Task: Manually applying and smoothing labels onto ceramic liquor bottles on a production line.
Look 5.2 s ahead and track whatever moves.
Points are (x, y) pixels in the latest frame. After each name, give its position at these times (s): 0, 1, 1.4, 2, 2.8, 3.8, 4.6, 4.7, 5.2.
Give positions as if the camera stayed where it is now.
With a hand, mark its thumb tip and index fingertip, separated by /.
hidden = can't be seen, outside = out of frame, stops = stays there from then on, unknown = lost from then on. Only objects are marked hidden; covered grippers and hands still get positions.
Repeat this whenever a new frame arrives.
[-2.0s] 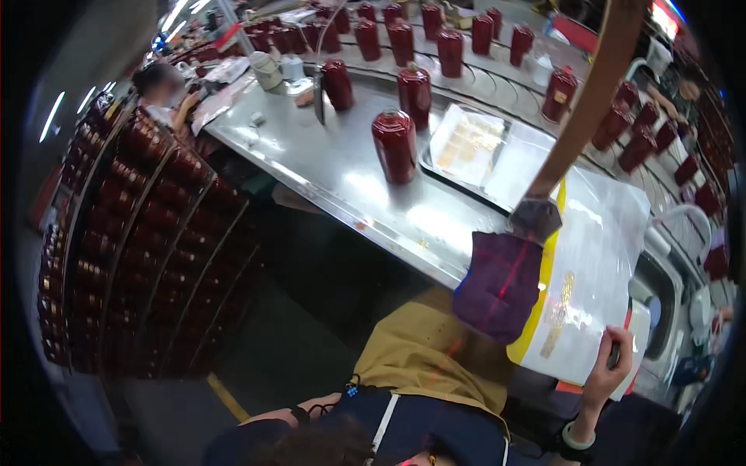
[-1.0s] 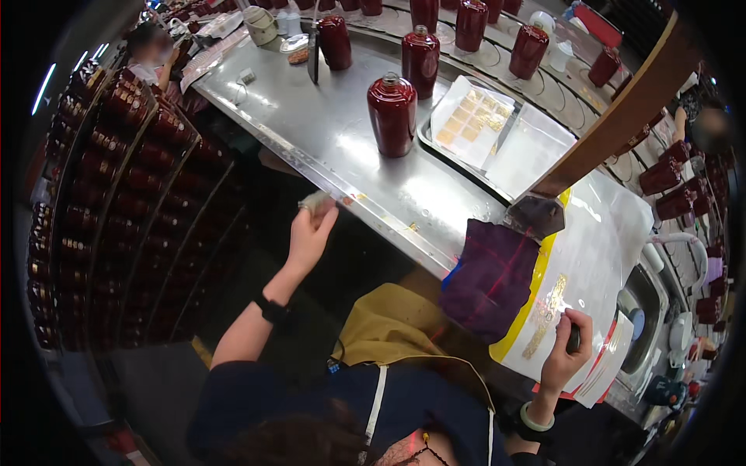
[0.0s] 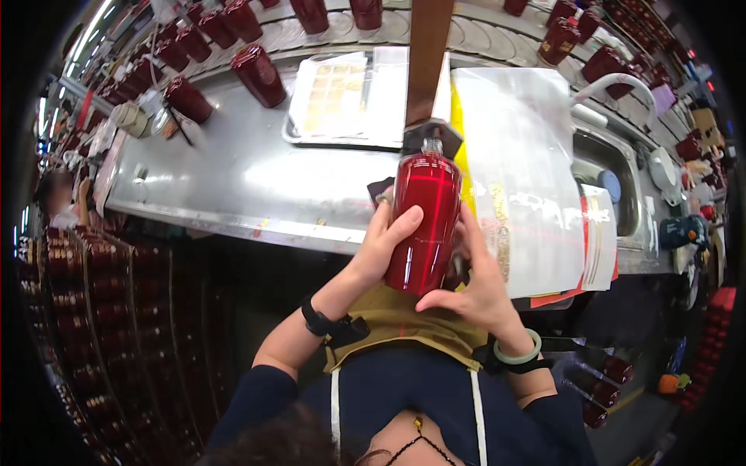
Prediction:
dark red ceramic bottle: (423, 219) (432, 195) (434, 193) (435, 192) (433, 198) stops
gold decal label with round emblem: (501, 231) (501, 231) (501, 231) (501, 231) (501, 231) (506, 218) (535, 173) (547, 171) (552, 174)
dark green scraper card: (459, 268) (454, 248) (457, 247) (474, 241) (497, 233) hidden hidden hidden hidden
left hand: (414, 207)/(420, 188) (428, 183)/(421, 179) (445, 194)/(422, 176) (452, 194)/(432, 162) (363, 106)/(353, 91) (389, 193)/(381, 155) (426, 252)/(401, 178) (425, 251)/(400, 179) (423, 255)/(405, 186)
right hand: (417, 302)/(462, 203) (425, 255)/(464, 193) (427, 253)/(466, 191) (432, 261)/(465, 191) (471, 227)/(471, 205) (514, 245)/(505, 219) (545, 225)/(539, 205) (554, 214)/(547, 197) (557, 215)/(555, 204)

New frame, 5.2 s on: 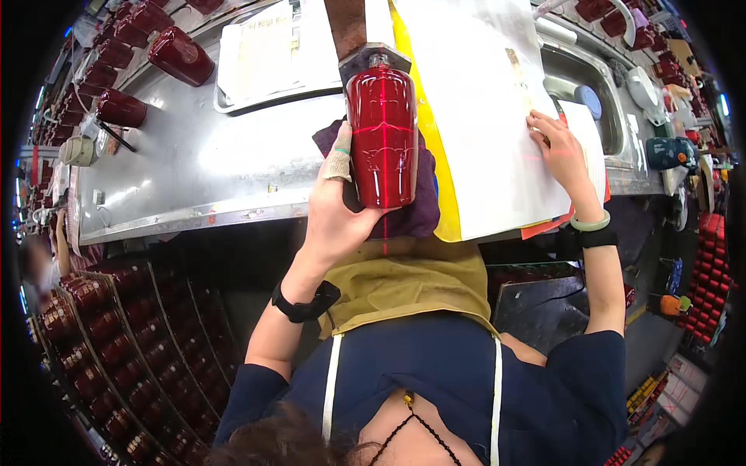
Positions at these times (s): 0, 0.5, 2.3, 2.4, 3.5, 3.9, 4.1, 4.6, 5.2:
dark red ceramic bottle: (382, 135) (372, 123) (380, 134) stops
gold decal label with round emblem: (522, 89) hidden (528, 71) (529, 72) (446, 132) (397, 147) (402, 189) (392, 157) (391, 159)
dark green scraper card: hidden hidden hidden hidden (523, 114) (508, 122) (489, 180) (458, 158) (457, 159)
left hand: (388, 199)/(349, 125) (367, 186)/(328, 119) (382, 195)/(340, 129) (382, 195)/(339, 129) (333, 155)/(315, 97) (341, 152)/(360, 118) (350, 197)/(351, 154) (339, 148)/(347, 132) (349, 157)/(347, 134)
right hand: (535, 132)/(531, 121) (464, 326)/(457, 313) (535, 96)/(546, 96) (535, 95)/(543, 98) (467, 122)/(470, 122) (438, 140)/(445, 140) (440, 191)/(448, 191) (418, 158)/(423, 159) (421, 157)/(422, 162)

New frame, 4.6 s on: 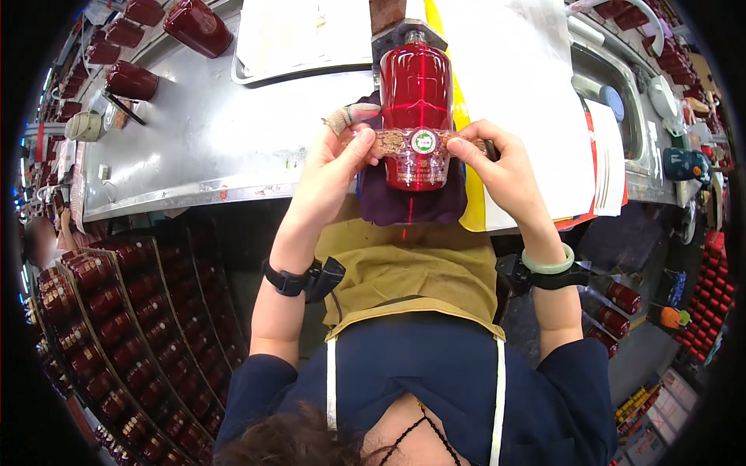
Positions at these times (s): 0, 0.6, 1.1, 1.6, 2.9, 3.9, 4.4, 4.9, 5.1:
gold decal label with round emblem: (422, 142) (420, 144) (422, 144) (421, 144) (421, 140) (422, 144) (430, 129) (424, 133) (432, 134)
dark green scraper card: (490, 149) (488, 150) (489, 149) (487, 150) (487, 146) (491, 144) (478, 146) (503, 144) (487, 148)
left hand: (368, 129)/(377, 113) (378, 139)/(376, 115) (381, 139)/(375, 114) (382, 142)/(375, 116) (383, 139)/(377, 114) (385, 142)/(375, 117) (372, 128)/(375, 108) (404, 173)/(355, 89) (422, 175)/(378, 94)
right hand: (450, 145)/(453, 148) (452, 145)/(452, 151) (453, 142)/(452, 147) (450, 142)/(450, 147) (450, 139)/(449, 144) (454, 139)/(460, 139) (480, 131)/(477, 116) (513, 125)/(507, 105) (501, 130)/(489, 109)

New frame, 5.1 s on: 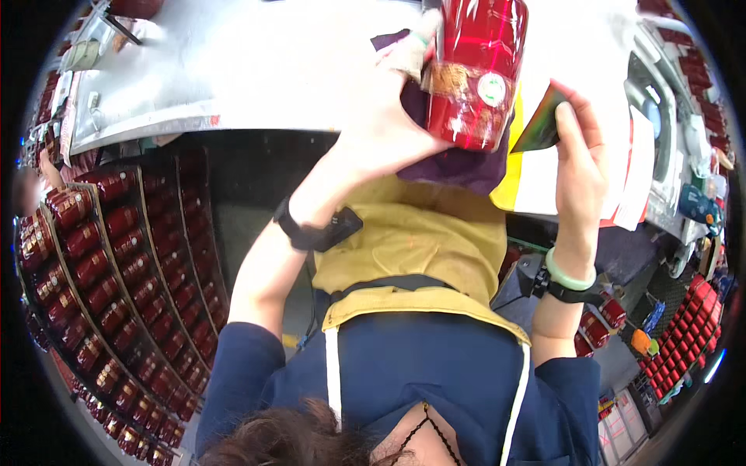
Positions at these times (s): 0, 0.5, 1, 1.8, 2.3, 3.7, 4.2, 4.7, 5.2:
dark red ceramic bottle: (476, 68) (476, 63) (477, 65) (476, 64) (468, 63) stops
gold decal label with round emblem: (490, 89) (481, 96) (479, 97) (483, 97) (478, 96) (476, 97) (462, 95) (462, 96) (451, 93)
left hand: (463, 132)/(432, 27) (459, 74)/(429, 20) (460, 75)/(439, 31) (468, 152)/(477, 77) (440, 139)/(447, 76) (443, 142)/(435, 72) (432, 136)/(429, 71) (439, 144)/(435, 77) (460, 148)/(480, 77)
right hand: (562, 109)/(551, 82) (504, 95)/(514, 100) (500, 95)/(513, 95) (493, 94)/(511, 95) (505, 93)/(517, 94) (517, 105)/(524, 92) (485, 98)/(499, 98) (483, 99)/(500, 101) (544, 96)/(548, 75)

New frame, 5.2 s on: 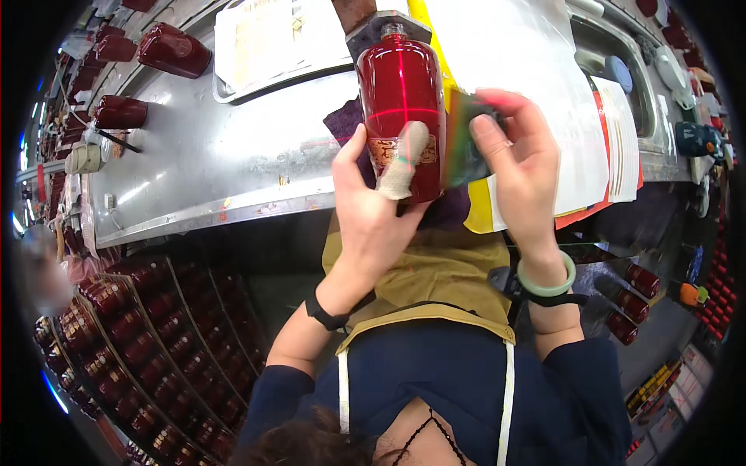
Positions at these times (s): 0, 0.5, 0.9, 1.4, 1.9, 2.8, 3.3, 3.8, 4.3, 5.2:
gold decal label with round emblem: (394, 151) (407, 146) (407, 143) (413, 139) (416, 140) (419, 140) (417, 142) (417, 141) (429, 136) (424, 143)
dark green scraper card: (471, 137) (473, 143) (482, 145) (477, 144) (479, 145) (414, 178) (456, 138) (489, 126) (444, 154) (437, 177)
left hand: (425, 191)/(411, 130) (412, 185)/(373, 117) (372, 155)/(360, 104) (400, 163)/(362, 102) (396, 165)/(362, 106) (399, 186)/(363, 135) (400, 193)/(399, 169) (395, 194)/(366, 159) (410, 181)/(366, 119) (406, 186)/(378, 136)
right hand: (472, 123)/(472, 101) (475, 124)/(474, 108) (455, 137)/(457, 125) (426, 162)/(449, 131) (435, 160)/(451, 132) (430, 223)/(412, 204) (449, 133)/(471, 107) (488, 123)/(508, 104) (454, 190)/(435, 182) (450, 202)/(431, 197)

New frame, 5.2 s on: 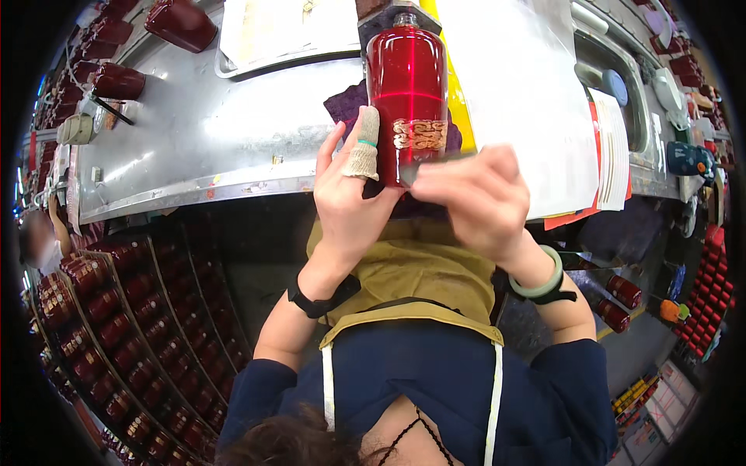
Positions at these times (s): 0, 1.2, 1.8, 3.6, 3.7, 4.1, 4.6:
dark red ceramic bottle: (407, 105) (404, 105) (405, 105) (378, 93) (390, 105) (380, 110) (397, 121)
gold decal label with round emblem: (421, 134) (421, 137) (394, 135) (377, 119) (389, 128) (386, 144) hidden
dark green scraper card: (434, 165) (471, 154) (421, 152) (709, 259) hidden hidden hidden
left hand: (399, 176)/(377, 123) (405, 125)/(392, 102) (349, 122)/(392, 106) (362, 150)/(329, 88) (373, 157)/(341, 97) (376, 176)/(344, 109) (399, 188)/(361, 123)
right hand: (444, 191)/(426, 184) (475, 141)/(483, 119) (415, 138)/(427, 125) (709, 241)/(708, 244) unknown

